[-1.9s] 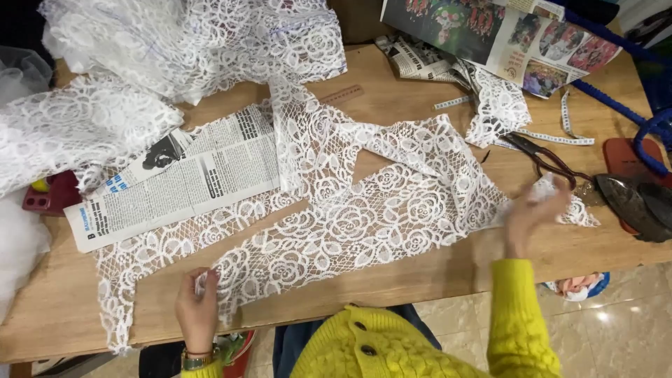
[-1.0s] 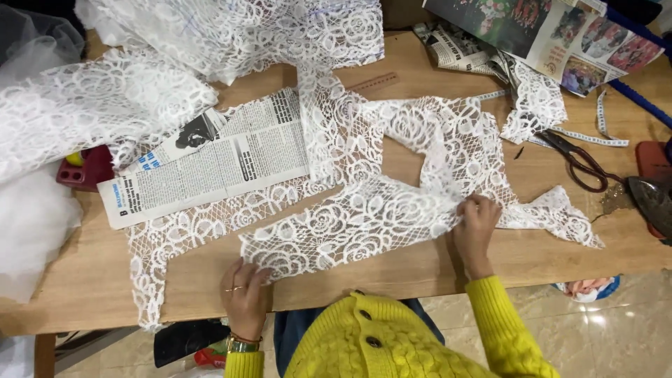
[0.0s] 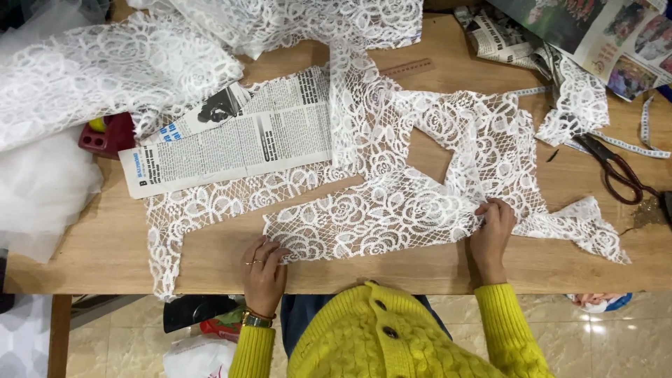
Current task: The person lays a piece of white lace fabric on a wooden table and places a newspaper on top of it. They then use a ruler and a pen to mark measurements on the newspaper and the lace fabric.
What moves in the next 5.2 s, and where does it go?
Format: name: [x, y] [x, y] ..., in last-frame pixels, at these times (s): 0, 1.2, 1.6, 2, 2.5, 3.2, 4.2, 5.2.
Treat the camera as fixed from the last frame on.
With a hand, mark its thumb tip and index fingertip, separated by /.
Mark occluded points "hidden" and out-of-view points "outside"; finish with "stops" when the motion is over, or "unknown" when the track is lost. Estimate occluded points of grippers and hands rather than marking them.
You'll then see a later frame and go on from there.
cut white lace piece: [404, 205] [390, 184] [397, 153] [411, 180] [425, 183] [482, 182] [488, 123] [414, 172]
newspaper pattern strip: [231, 149] [231, 149] [238, 146] [303, 151] [311, 107] outside stops
newspaper piece with blue headline: [213, 108] [213, 108] [218, 107] [279, 115] [295, 77] outside stops
left hand: [279, 256]/[285, 249] [249, 289]/[242, 283] [261, 301]/[263, 298] [245, 259]/[192, 256] [254, 152]/[242, 123] [390, 237]/[376, 198] [286, 164]/[285, 147] [218, 229]/[183, 220]
right hand: [492, 226]/[480, 213] [322, 190]/[294, 167] [327, 150]/[286, 132] [388, 157]/[380, 132] [369, 102]/[397, 79] [534, 107]/[521, 91] [649, 171]/[655, 166] [560, 218]/[556, 219]

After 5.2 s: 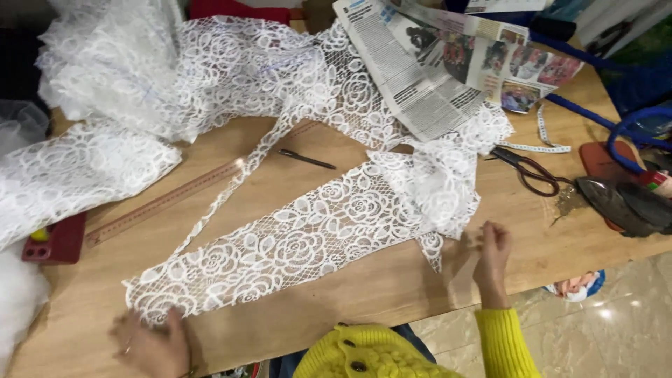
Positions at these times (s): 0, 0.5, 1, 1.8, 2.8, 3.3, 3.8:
cut white lace piece: [357, 210] [366, 200] [361, 2] [396, 200] [429, 210] [426, 206] [426, 206]
newspaper pattern strip: [399, 79] [399, 79] [399, 79] [399, 79] [399, 79] [418, 4] [330, 234]
left hand: [176, 308]/[138, 307] [150, 264]/[164, 251] [100, 77]/[99, 79] [207, 272]/[200, 262] [257, 284]/[230, 272] [258, 288]/[227, 278] [240, 302]/[228, 283]
right hand: [488, 224]/[487, 225] [451, 189]/[436, 198] unknown

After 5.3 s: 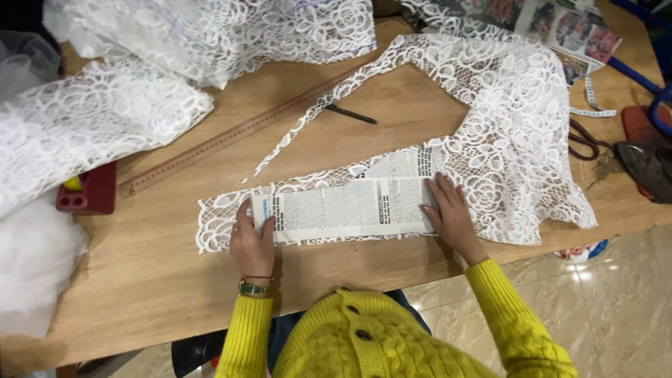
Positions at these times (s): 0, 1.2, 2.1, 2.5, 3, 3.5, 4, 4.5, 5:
newspaper pattern strip: [346, 207] [348, 201] [356, 199] [357, 200] [367, 204] [356, 207] stops
left hand: [272, 220]/[247, 202] [376, 228]/[378, 202] [377, 227]/[376, 202] [374, 223]/[376, 200] [370, 225]/[365, 198] [302, 216]/[282, 194] [277, 217]/[260, 213] [271, 211]/[261, 213] [268, 211]/[260, 213]
right hand: [419, 206]/[425, 180] [400, 192]/[406, 163] [447, 167]/[450, 167] [449, 168]/[457, 162] [382, 213]/[384, 184] stops

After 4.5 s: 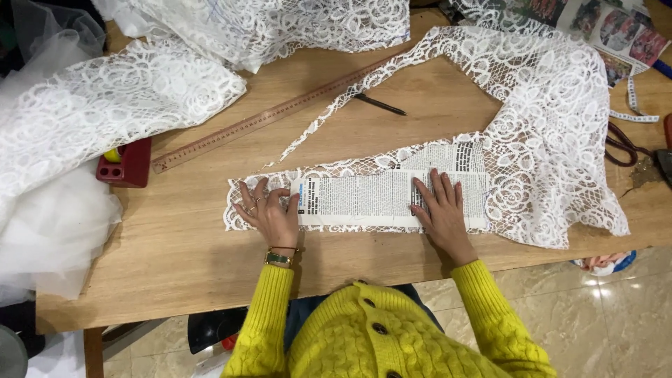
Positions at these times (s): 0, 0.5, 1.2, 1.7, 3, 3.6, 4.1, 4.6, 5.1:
dark red tape dispenser: [125, 164] [125, 164] [125, 164] [125, 164] [149, 206] [301, 219] [397, 197] stops
yellow tape roll: [111, 155] [111, 155] [111, 155] [111, 155] [127, 196] [268, 204] [429, 103] [429, 103] [509, 70]
folded white lace piece: [116, 105] [116, 105] [116, 105] [116, 105] [101, 145] [133, 166] stops
left hand: [298, 196]/[288, 197] [295, 195]/[287, 196] [292, 195]/[282, 184] [296, 196]/[293, 186] [150, 217]/[139, 218] [302, 252]/[278, 219] [379, 217]/[385, 188] [374, 219]/[373, 187] [375, 222]/[365, 182]
right hand: [410, 206]/[413, 179] [410, 204]/[412, 176] [434, 197]/[446, 172] [442, 186]/[458, 161] [445, 189]/[461, 164] [444, 187]/[461, 159] [443, 185]/[460, 161] [444, 185]/[460, 160] [503, 79]/[520, 54]

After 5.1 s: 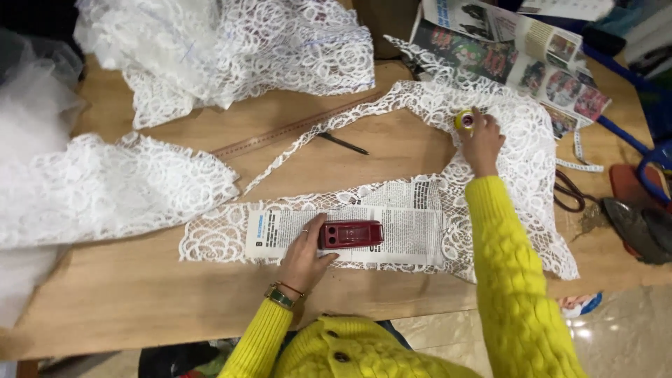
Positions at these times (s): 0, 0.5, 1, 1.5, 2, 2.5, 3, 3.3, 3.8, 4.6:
yellow tape roll: [465, 121] [431, 141] [363, 239] [356, 240] stops
left hand: [334, 259]/[326, 219] [346, 260]/[335, 218] [345, 255]/[338, 224] [344, 257]/[337, 227] [343, 256]/[338, 227] [344, 255]/[337, 225] [342, 258]/[324, 219] [303, 275]/[286, 255] [292, 280]/[283, 258] [446, 243]/[449, 232]
right hand: [460, 128]/[474, 107] [429, 138]/[432, 133] [365, 255]/[358, 225] [362, 255]/[357, 236] [362, 248]/[360, 233] [364, 247]/[357, 232] [368, 250]/[363, 227] [365, 238]/[363, 224] [374, 244]/[372, 219] [478, 215]/[483, 189]

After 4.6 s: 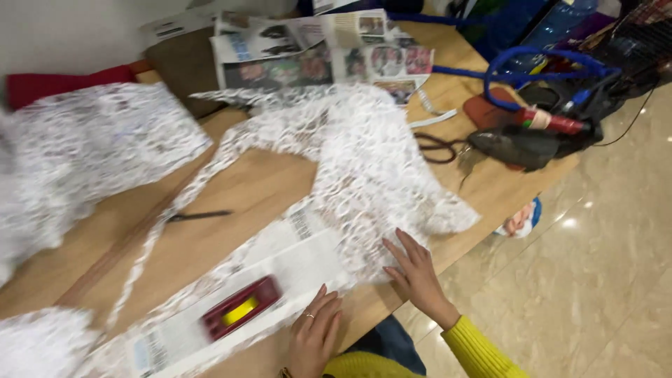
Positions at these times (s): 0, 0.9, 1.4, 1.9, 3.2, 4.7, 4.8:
blue pen: hidden hidden hidden hidden [356, 216] [353, 201] [339, 189]
right hand: [386, 269]/[385, 241] [502, 70]/[514, 53] [510, 55]/[518, 39] unknown

